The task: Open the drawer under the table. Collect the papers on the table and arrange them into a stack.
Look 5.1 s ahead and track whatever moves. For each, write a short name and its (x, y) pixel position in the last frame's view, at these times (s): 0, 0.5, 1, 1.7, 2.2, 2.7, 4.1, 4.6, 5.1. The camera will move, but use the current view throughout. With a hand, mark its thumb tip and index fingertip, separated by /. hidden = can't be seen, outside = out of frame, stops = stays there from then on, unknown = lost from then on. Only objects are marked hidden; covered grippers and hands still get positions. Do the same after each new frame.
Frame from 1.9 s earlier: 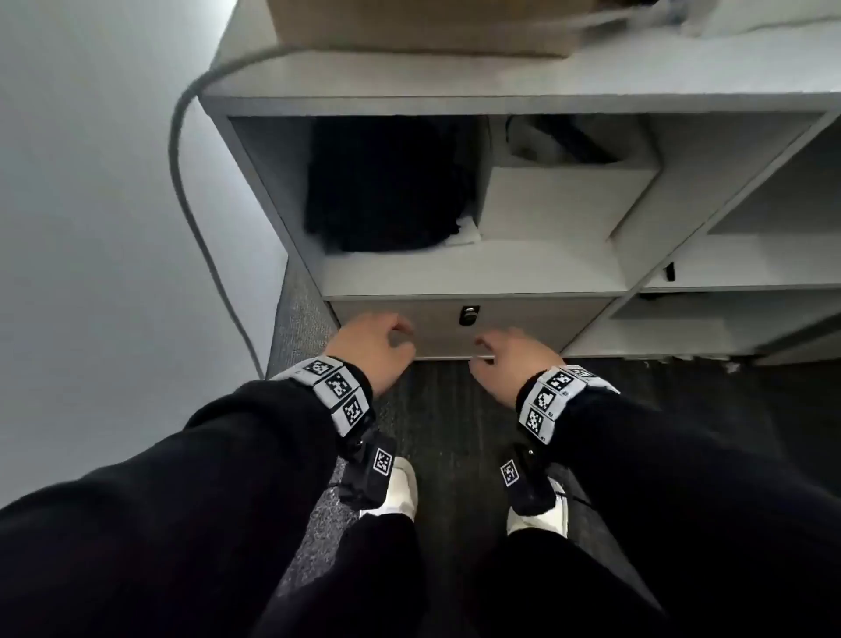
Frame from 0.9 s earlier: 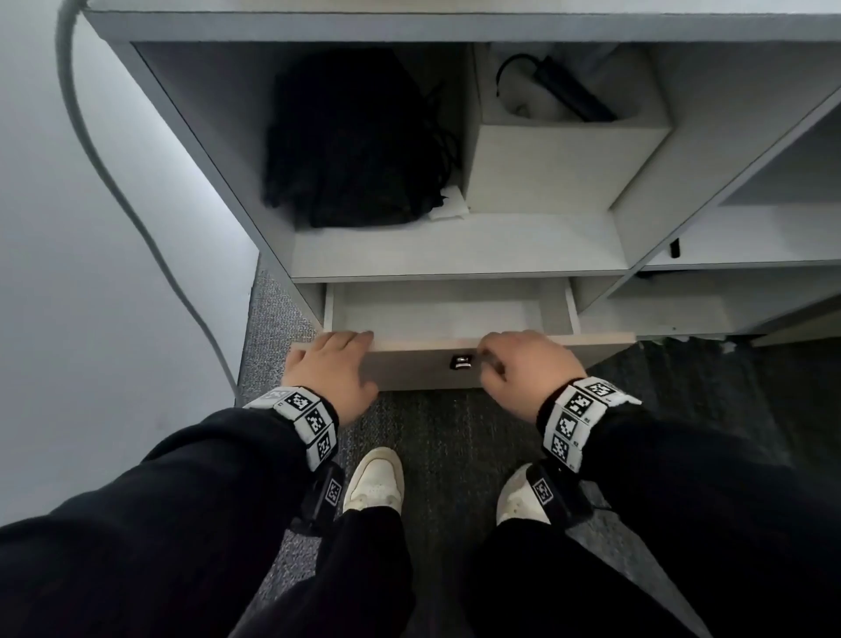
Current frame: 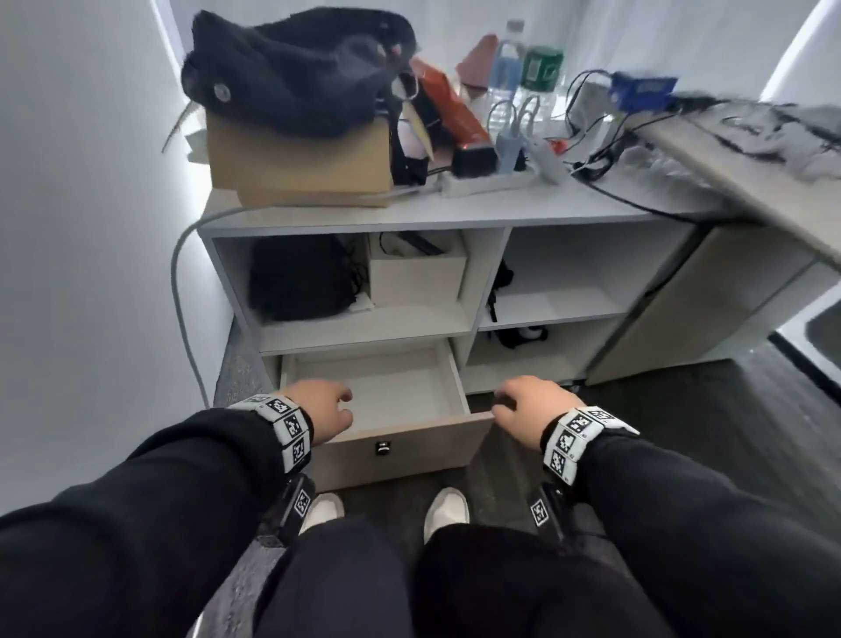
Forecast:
left hand: (351, 411)/(350, 393) (739, 454)/(732, 412) outside unknown
right hand: (493, 404)/(493, 398) outside unknown

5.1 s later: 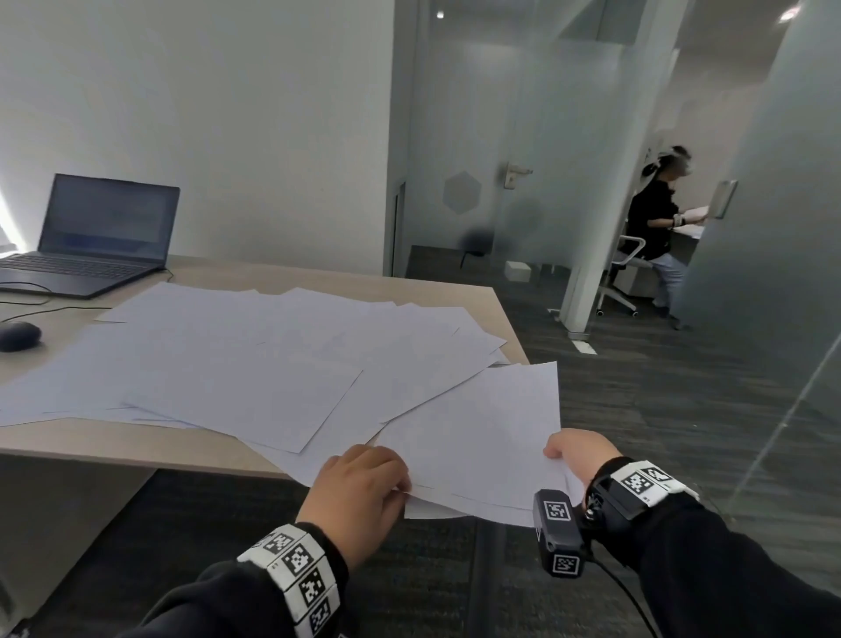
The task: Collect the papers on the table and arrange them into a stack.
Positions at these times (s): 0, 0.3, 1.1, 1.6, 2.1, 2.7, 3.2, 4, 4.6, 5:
stack of white paper: (480, 438) (483, 442) (510, 394) (504, 397) (500, 390) (501, 393) (510, 431) (527, 418) (460, 440) (436, 441)
white paper sheet: (427, 371) (427, 371) (427, 371) (427, 371) (422, 346) (435, 354) (459, 388) hidden hidden hidden
white paper sheet: (335, 434) (336, 436) (351, 429) (347, 429) hidden hidden (342, 428) (355, 427) (364, 435) hidden
left hand: (401, 495)/(405, 498) (438, 501)/(438, 496) (324, 484)/(342, 443) (317, 463)/(314, 440) (408, 412)/(398, 377) (392, 423)/(383, 408) (452, 421)/(448, 432) (276, 487)/(306, 449) (400, 455)/(389, 486) (383, 466)/(382, 431)
right hand: (548, 452)/(545, 448) (545, 456)/(542, 452) (552, 436)/(545, 431) (548, 434)/(539, 432) (547, 438)/(532, 417) (547, 439)/(536, 418) (535, 449)/(522, 437) (581, 447)/(573, 448) (469, 444)/(461, 448) (482, 454)/(479, 458)

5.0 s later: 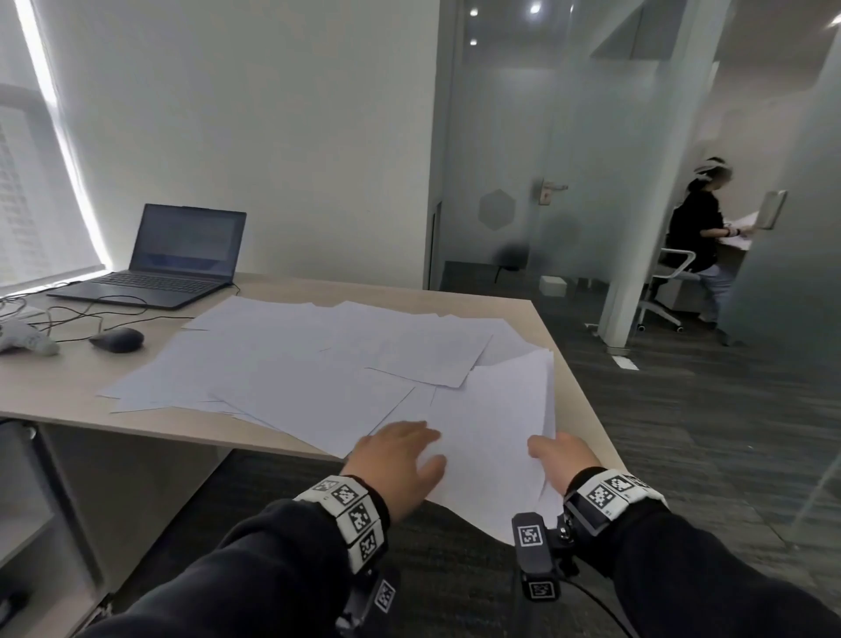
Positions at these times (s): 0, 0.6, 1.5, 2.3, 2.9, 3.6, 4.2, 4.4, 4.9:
stack of white paper: (489, 434) (486, 444) (490, 443) (490, 444) (485, 469) (463, 467) (481, 403) (493, 324) (508, 329)
few overlapping white sheets: (315, 401) (322, 409) (331, 411) (338, 419) (385, 423) hidden hidden hidden hidden
left hand: (444, 452)/(440, 424) (347, 476)/(342, 454) (296, 451)/(319, 439) (339, 484)/(348, 441) (409, 462)/(409, 466) (417, 480)/(394, 437) (430, 394)/(423, 384) (424, 332)/(428, 329) (449, 327)/(451, 311)
right hand: (531, 448)/(527, 452) (552, 448)/(548, 456) (557, 459)/(547, 459) (556, 463)/(545, 459) (534, 457)/(530, 476) (518, 477)/(516, 484) (547, 428)/(536, 414) (555, 368)/(549, 361) (539, 338)/(542, 336)

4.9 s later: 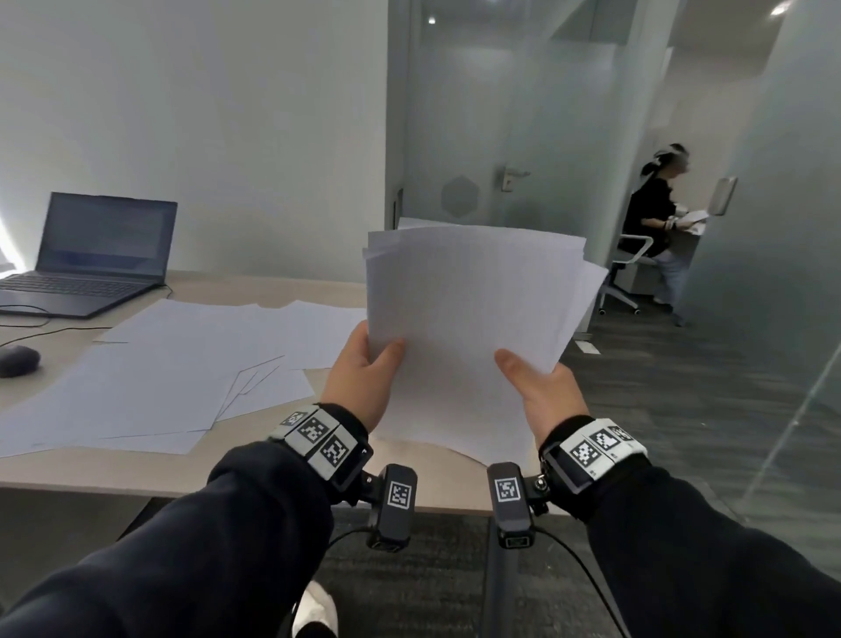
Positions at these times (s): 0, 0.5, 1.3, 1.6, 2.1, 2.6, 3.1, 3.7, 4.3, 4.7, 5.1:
stack of white paper: (467, 339) (475, 351) (376, 401) (358, 399) (352, 405) (373, 424) (370, 424) (367, 421) (361, 431) (339, 431) (366, 411)
few overlapping white sheets: (131, 401) (131, 401) (131, 401) (137, 414) (152, 429) (283, 425) (296, 436) (239, 440) (270, 425) hidden hidden
left hand: (399, 340)/(401, 322) (396, 404)/(407, 394) (225, 436)/(210, 404) (202, 485)/(177, 431) (136, 475)/(163, 456) (283, 490)/(301, 482) (278, 520)/(303, 490) (275, 471)/(292, 461) (260, 488)/(281, 474) (293, 522)/(328, 490) (228, 438)/(210, 403)
right hand: (501, 349)/(505, 345) (490, 404)/(495, 403) (420, 417)/(409, 410) (397, 413)/(391, 411) (390, 417)/(387, 414) (398, 412)/(389, 430) (381, 411)/(379, 427) (399, 418)/(406, 435) (394, 418)/(395, 439) (378, 438)/(376, 428) (401, 433)/(396, 423)

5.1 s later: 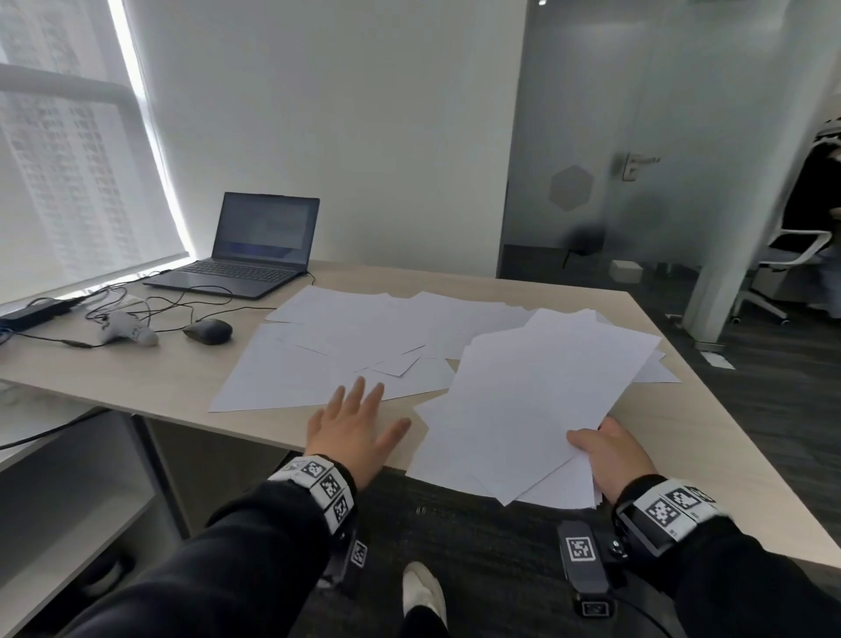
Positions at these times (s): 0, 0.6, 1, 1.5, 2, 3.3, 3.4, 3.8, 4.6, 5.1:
stack of white paper: (532, 408) (532, 408) (532, 408) (536, 405) (553, 408) (546, 408) (546, 408) (546, 409) (596, 403) (575, 468)
few overlapping white sheets: (289, 375) (273, 398) (303, 398) (314, 403) (298, 416) (316, 419) (312, 419) (313, 422) (301, 416) (501, 456)
left hand: (406, 418)/(381, 383) (318, 457)/(329, 420) (340, 436)/(364, 424) (359, 430)/(368, 411) (359, 461)/(355, 426) (367, 445)/(352, 437) (373, 452)/(347, 437) (340, 452)/(364, 422) (312, 423)/(305, 438) (508, 488)/(465, 482)
right hand: (572, 435)/(566, 424) (578, 434)/(573, 427) (576, 434)/(571, 426) (578, 434)/(573, 424) (591, 437)/(590, 430) (588, 437)/(586, 430) (587, 438)/(585, 429) (585, 438)/(581, 429) (612, 436)/(614, 434) (615, 479)/(607, 474)

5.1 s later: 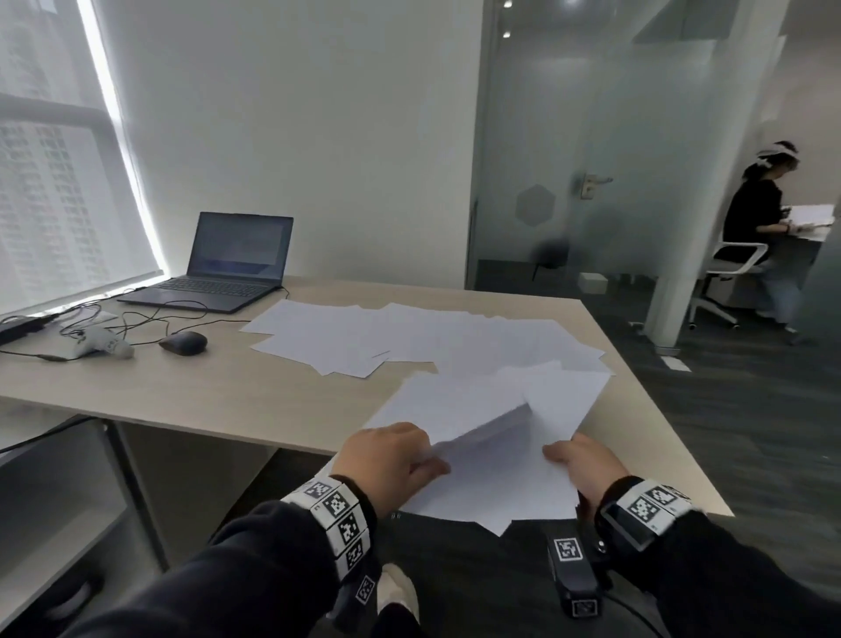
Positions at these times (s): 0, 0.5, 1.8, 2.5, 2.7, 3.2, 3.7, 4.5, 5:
stack of white paper: (513, 447) (537, 458) (547, 367) (567, 323) (564, 323) (570, 314) (571, 345) (681, 378) (671, 356)
few overlapping white sheets: (427, 421) (476, 438) hidden hidden hidden hidden hidden hidden hidden
left hand: (448, 461)/(414, 460) (491, 516)/(490, 483) (474, 370)/(472, 362) (513, 339)/(499, 313) (515, 336)/(499, 306) (505, 318)/(503, 311) (506, 390)/(510, 374) (514, 357)/(513, 344) (539, 370)/(531, 369)
right hand: (545, 453)/(540, 451) (573, 438)/(562, 460) (596, 400)/(593, 396) (614, 306)/(614, 299) (607, 288)/(621, 274) (609, 299)/(607, 296) (590, 383)/(595, 379) (697, 410)/(699, 421) (691, 387)/(688, 388)

